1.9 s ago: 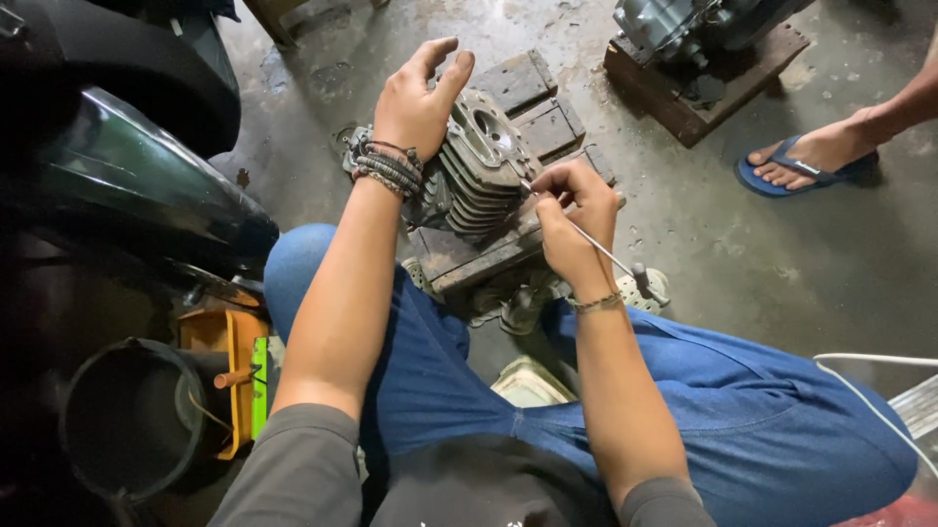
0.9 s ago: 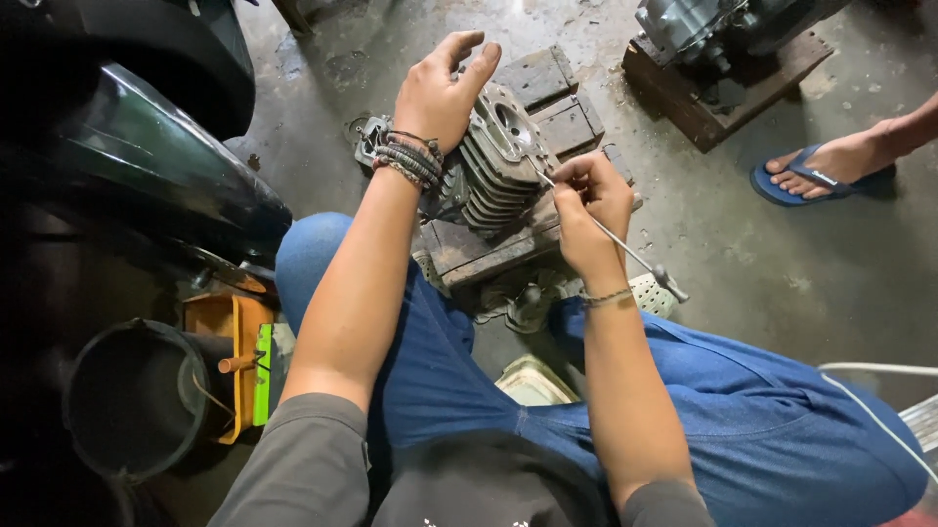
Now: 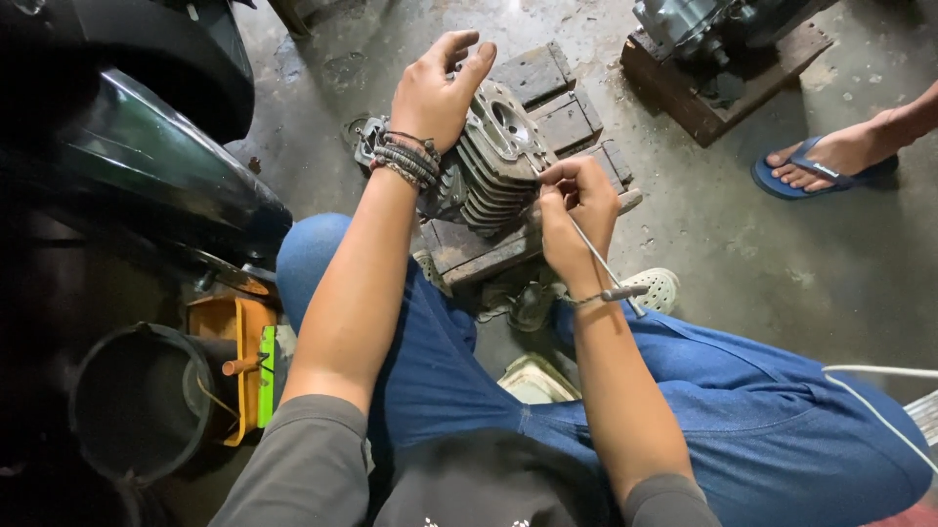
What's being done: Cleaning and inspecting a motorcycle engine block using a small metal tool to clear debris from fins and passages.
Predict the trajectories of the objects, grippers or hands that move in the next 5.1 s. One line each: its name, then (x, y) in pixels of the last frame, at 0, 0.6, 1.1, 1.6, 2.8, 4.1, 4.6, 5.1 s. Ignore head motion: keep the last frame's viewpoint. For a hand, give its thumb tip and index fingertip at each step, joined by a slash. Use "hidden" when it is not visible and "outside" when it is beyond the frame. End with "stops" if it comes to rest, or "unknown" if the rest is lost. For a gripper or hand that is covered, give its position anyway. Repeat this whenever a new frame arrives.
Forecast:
metal T-handle tool: (589, 246) (588, 238) (587, 252) (577, 261) (590, 239) (611, 224) (599, 230) (616, 228)
right hand: (552, 192)/(545, 181) (551, 191)/(547, 178) (539, 197)/(539, 188) (529, 209)/(529, 195) (543, 191)/(545, 177) (560, 184)/(547, 172) (552, 183)/(537, 174) (560, 190)/(545, 182)

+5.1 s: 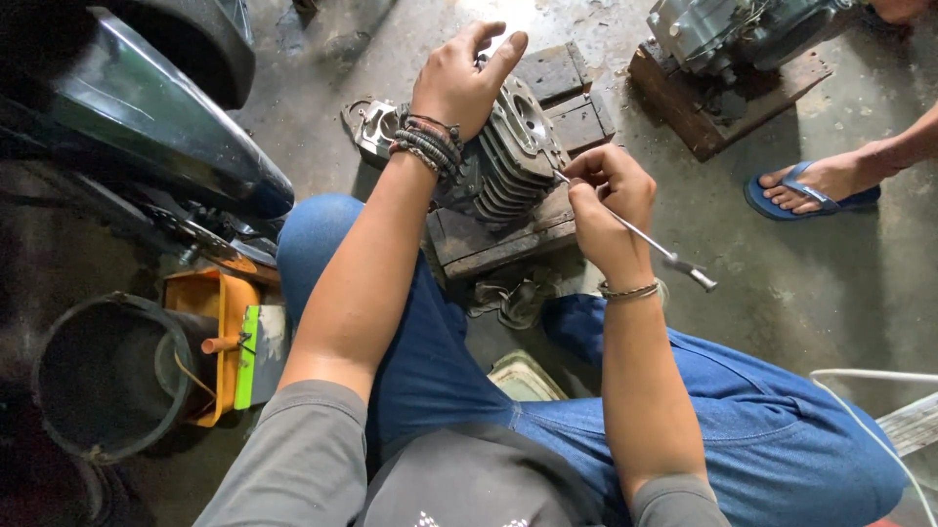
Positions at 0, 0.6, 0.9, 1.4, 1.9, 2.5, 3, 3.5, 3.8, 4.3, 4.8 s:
metal T-handle tool: (635, 230) (665, 227) (634, 237) (620, 240) (628, 236) (622, 236) (671, 208) (662, 207) (658, 206) (687, 208) (729, 223)
left hand: (521, 42)/(500, 29) (522, 45)/(503, 36) (520, 46)/(501, 35) (523, 47)/(506, 36) (524, 45)/(505, 36) (520, 39)/(497, 34) (519, 41)/(498, 35) (518, 41)/(495, 34) (520, 37)/(496, 29) (560, 46)/(552, 14) (680, 181)/(694, 170)
right hand: (581, 188)/(568, 178) (601, 173)/(602, 166) (569, 188)/(567, 174) (568, 185)/(566, 175) (571, 188)/(567, 176) (569, 191)/(566, 176) (616, 188)/(615, 178) (606, 186)/(603, 178) (601, 186)/(600, 177) (631, 185)/(633, 176) (663, 195)/(672, 187)

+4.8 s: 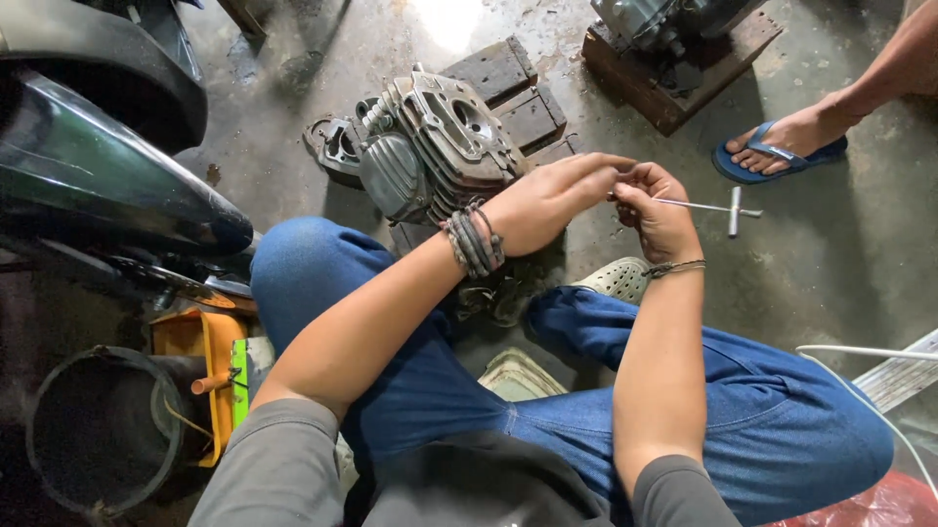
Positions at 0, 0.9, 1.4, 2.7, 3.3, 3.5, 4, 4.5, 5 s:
finned metal cylinder head: (440, 149) (440, 149) (440, 149) (453, 162) (457, 160) (457, 161) (445, 155) (431, 159) (429, 156)
metal T-handle tool: (684, 205) (696, 209) (693, 208) (606, 182) (605, 184) (602, 186) (564, 169) (551, 156) (543, 151)
left hand: (612, 177)/(631, 163) (584, 172)/(596, 174) (595, 189)/(601, 170) (414, 87)/(410, 82) (417, 88)/(421, 91) (416, 90)/(414, 84) (374, 103)/(386, 84) (326, 127)/(349, 117) (339, 117)/(366, 113)
right hand: (618, 186)/(626, 177) (638, 201)/(643, 188) (634, 182)/(637, 175) (558, 127)/(567, 120) (558, 139)/(566, 132) (562, 138)/(565, 135) (540, 113)/(524, 113) (524, 97)/(499, 87) (516, 93)/(481, 85)

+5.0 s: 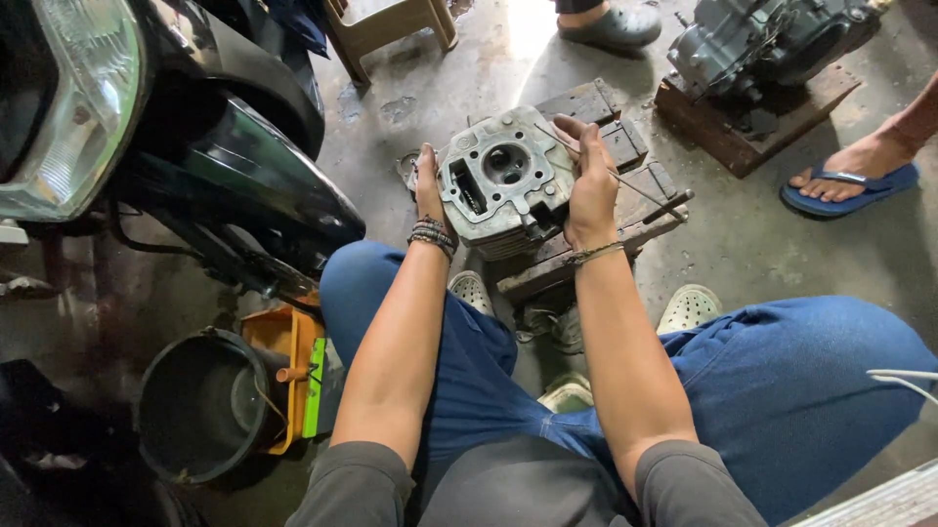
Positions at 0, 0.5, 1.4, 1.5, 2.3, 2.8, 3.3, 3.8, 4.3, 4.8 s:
finned metal cylinder head: (506, 179) (538, 176) (529, 171) (531, 169) (537, 169) (533, 170) stops
metal T-handle tool: (616, 176) (657, 204) (638, 244) (643, 242) (705, 188) (703, 183) (703, 181) (690, 193) stops
left hand: (428, 142)/(449, 141) (454, 123)/(479, 129) (462, 105)/(478, 101) (462, 101)/(476, 96) (510, 110)/(504, 97) (508, 112)/(503, 100) (509, 114)/(504, 102) (519, 129)/(512, 106) (540, 157)/(533, 121) (542, 154)/(536, 122)
right hand: (595, 123)/(561, 116) (645, 150)/(613, 133) (636, 169)/(607, 146) (658, 156)/(626, 140) (647, 146)/(635, 137) (631, 163)/(617, 150) (632, 160)/(618, 149) (628, 157)/(617, 151) (635, 150)/(618, 144) (632, 148)/(620, 140)

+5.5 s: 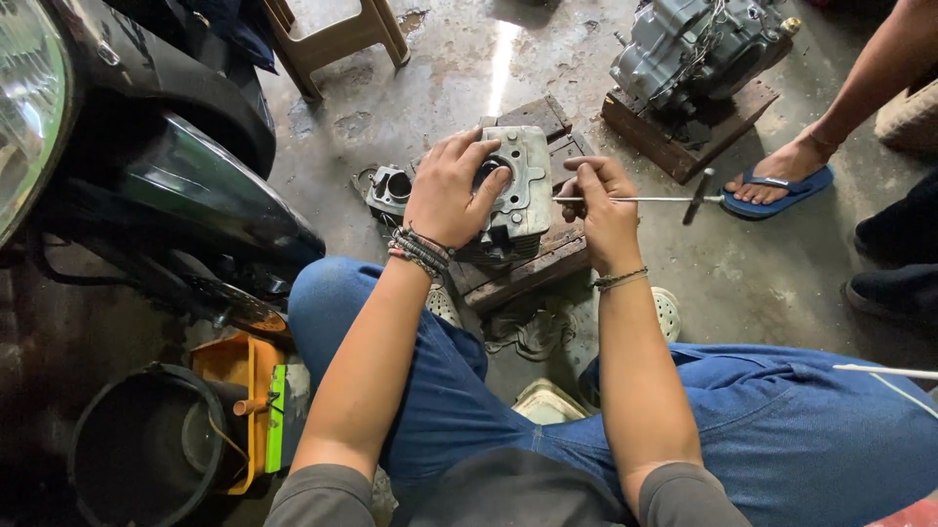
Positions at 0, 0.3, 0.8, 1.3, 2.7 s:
metal T-handle tool: (642, 199) (641, 198) (639, 198) (610, 233) (643, 223)
left hand: (508, 173)/(498, 142) (506, 171)/(496, 142) (488, 153)/(485, 126) (405, 165)/(433, 154) (416, 136)/(428, 129)
right hand: (586, 164)/(573, 164) (592, 160)/(574, 163) (596, 165)/(579, 167) (605, 172)/(588, 172) (612, 170)/(604, 145)

